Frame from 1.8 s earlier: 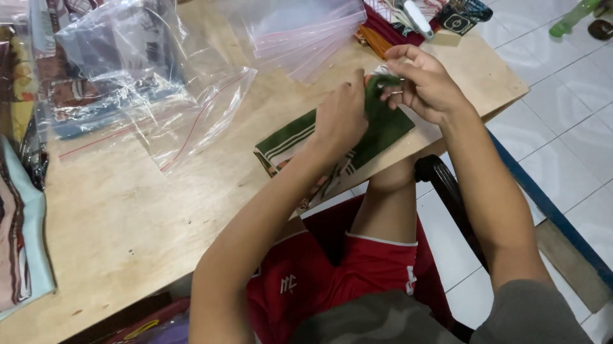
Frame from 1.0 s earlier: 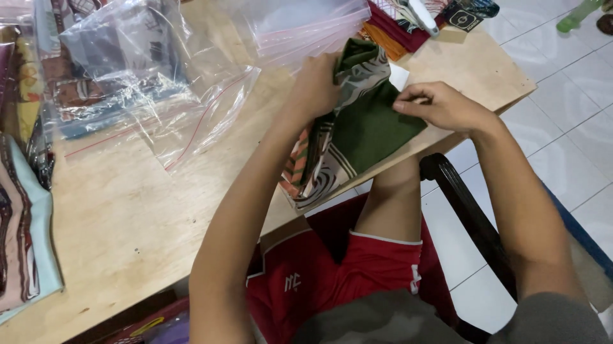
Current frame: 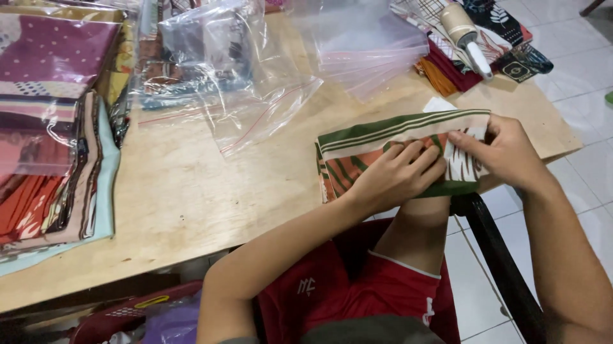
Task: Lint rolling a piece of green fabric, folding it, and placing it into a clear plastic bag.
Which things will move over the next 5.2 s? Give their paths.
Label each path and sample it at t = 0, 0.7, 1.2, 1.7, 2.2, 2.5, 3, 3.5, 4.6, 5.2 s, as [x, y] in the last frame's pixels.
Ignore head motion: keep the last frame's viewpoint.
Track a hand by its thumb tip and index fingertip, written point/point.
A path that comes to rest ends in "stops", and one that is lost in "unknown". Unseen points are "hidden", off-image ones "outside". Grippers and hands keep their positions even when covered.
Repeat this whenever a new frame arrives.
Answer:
green patterned fabric: [402, 156] [433, 167] [398, 138] [385, 191] [397, 188] [379, 188] [362, 193] [326, 191] [296, 96] [306, 105]
clear plastic zip bag: [244, 78] [244, 78] [244, 78] [244, 78] [235, 66] [237, 65] [244, 72] [269, 70] [262, 66] [267, 76]
left hand: [432, 160]/[437, 158] [440, 163]/[431, 134] [396, 143]/[380, 124] [385, 177]/[367, 169] [262, 129]/[245, 109] [241, 122]/[245, 116] [256, 129]/[236, 95] [258, 118]/[239, 93] [277, 129]/[285, 114] [264, 117]/[285, 117]
right hand: [455, 133]/[459, 136] [477, 137]/[462, 144] [415, 136]/[408, 128] [406, 188]/[390, 158] [457, 164]/[462, 166] [400, 168]/[405, 151] [376, 169]/[367, 152] [307, 139]/[314, 142] [275, 64]/[279, 43] [273, 55]/[279, 51]

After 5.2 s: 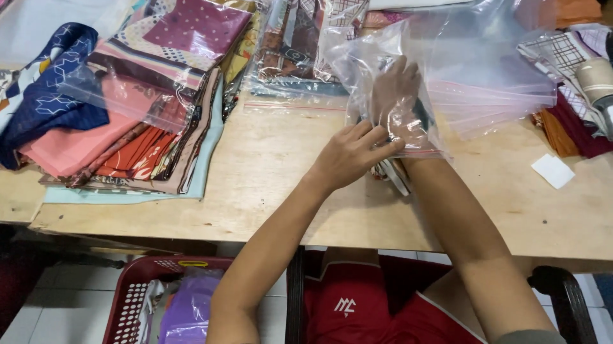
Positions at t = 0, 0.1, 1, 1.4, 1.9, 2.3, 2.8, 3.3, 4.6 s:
green patterned fabric: [402, 129] [402, 126] [412, 144] [383, 135] [389, 131] [378, 128] [380, 137] [370, 141] [358, 139]
clear plastic zip bag: [385, 94] [389, 90] [414, 117] [391, 124] [406, 126] [401, 122] [401, 131] [392, 140] [369, 141]
left hand: [376, 134]/[401, 140] [377, 135]/[401, 140] [397, 156]/[419, 142] [410, 170]/[426, 150] [405, 182]/[409, 175] [415, 191]/[421, 166] [381, 199]/[406, 180] [422, 236]/[413, 215] [416, 235]/[386, 188]
right hand: [387, 73]/[393, 70] [379, 90]/[388, 81] [395, 121]/[410, 115] [399, 140]/[400, 138] [370, 146]/[384, 135] [369, 142]/[365, 134] [372, 172]/[383, 152] [386, 167]/[375, 154] [340, 103]/[358, 81]

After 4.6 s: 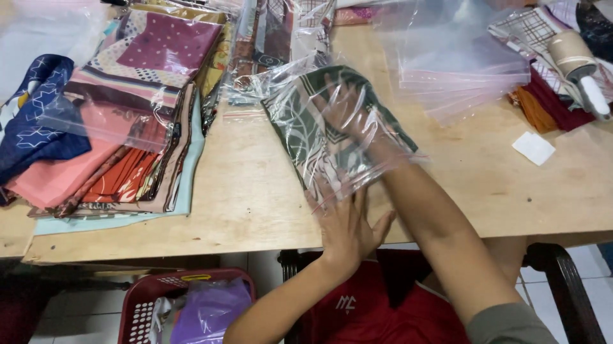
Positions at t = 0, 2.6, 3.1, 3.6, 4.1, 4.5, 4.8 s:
clear plastic zip bag: [335, 132] [343, 145] [343, 144] [329, 146] [332, 147] [338, 144] [336, 142]
left hand: [392, 216]/[360, 176] [413, 252]/[405, 224] [330, 118]/[307, 82] [328, 125]/[307, 92] [333, 131]/[309, 94] [337, 130]/[309, 90] [357, 183]/[343, 142]
right hand: [310, 99]/[327, 75] [338, 191]/[337, 164] [316, 92]/[318, 58] [318, 102]/[318, 69] [325, 109]/[322, 81] [358, 167]/[353, 134] [359, 170]/[355, 137]

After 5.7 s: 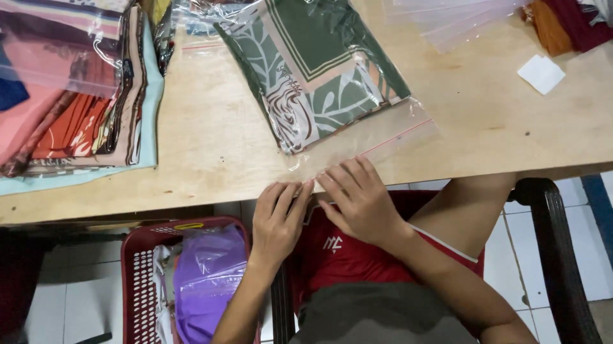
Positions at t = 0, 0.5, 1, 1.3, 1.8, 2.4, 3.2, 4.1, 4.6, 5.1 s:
left hand: [310, 193]/[313, 183] [305, 186]/[310, 183] [306, 186]/[311, 181] [313, 185]/[318, 177] [317, 180]/[326, 172] [321, 182]/[329, 170] [325, 176]/[338, 164] [318, 174]/[336, 161] [319, 171]/[337, 161] [356, 181]/[365, 150]
right hand: [318, 203]/[318, 177] [318, 177]/[316, 177] [323, 174]/[321, 173] [323, 179]/[324, 171] [332, 179]/[334, 168] [343, 184]/[344, 165] [351, 193]/[366, 155] [370, 187]/[374, 146] [388, 177]/[385, 144] [395, 175]/[385, 140]

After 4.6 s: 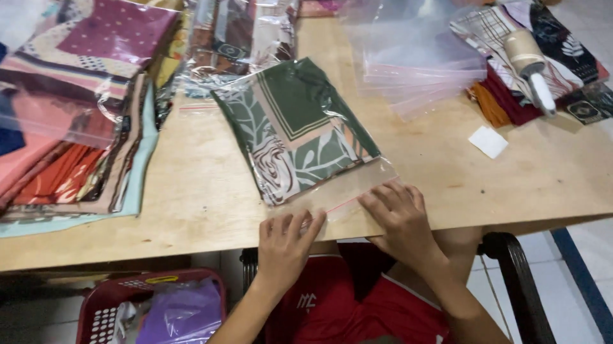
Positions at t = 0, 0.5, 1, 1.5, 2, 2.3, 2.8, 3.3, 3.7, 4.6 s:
green patterned fabric: [295, 129] [293, 130] [293, 129] [294, 129] [295, 129] [294, 139] [297, 154] [305, 160] [314, 178] [329, 234]
clear plastic zip bag: [304, 143] [302, 146] [301, 145] [303, 145] [305, 144] [297, 155] [298, 171] [306, 175] [318, 194] [328, 251]
left hand: [305, 222]/[321, 212] [340, 232]/[347, 203] [353, 215]/[359, 192] [353, 220]/[365, 192] [358, 230]/[365, 197] [344, 232]/[339, 230] [353, 239]/[345, 255] [334, 236]/[334, 238] [292, 261]/[297, 258] [274, 278]/[261, 261]
right hand: [370, 229]/[365, 198] [376, 227]/[365, 194] [378, 231]/[376, 190] [377, 234]/[384, 182] [377, 235]/[386, 183] [369, 243]/[376, 217] [375, 250]/[376, 246] [389, 249]/[391, 249] [411, 273]/[408, 269] [396, 260]/[387, 245]

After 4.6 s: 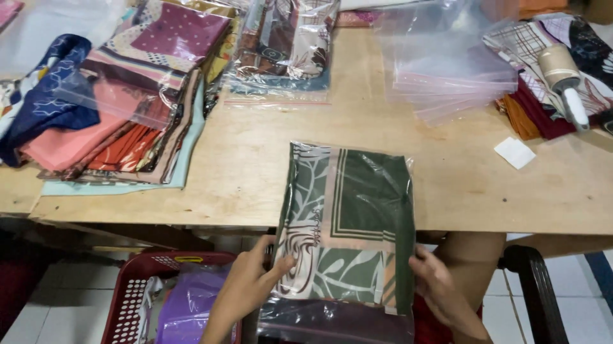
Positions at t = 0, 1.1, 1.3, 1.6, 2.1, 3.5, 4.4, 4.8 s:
green patterned fabric: [347, 227] [289, 26] stops
clear plastic zip bag: [345, 244] [287, 38] stops
lint roller: [562, 80] [562, 80] [562, 80] [562, 80] [562, 80] [436, 56] [449, 43] [446, 70]
left hand: [294, 254]/[282, 242] [244, 59]/[222, 42] [270, 91]/[252, 77] [266, 93]/[252, 80] [263, 93]/[252, 82] [269, 94]/[253, 80] [263, 81]/[242, 50] [262, 83]/[238, 51]
right hand: [409, 258]/[402, 245] [349, 72]/[374, 50] [346, 89]/[356, 69] [344, 91]/[353, 65] [348, 87]/[358, 48] [456, 78]/[464, 80] [457, 75]/[463, 90] [451, 102]/[449, 107]

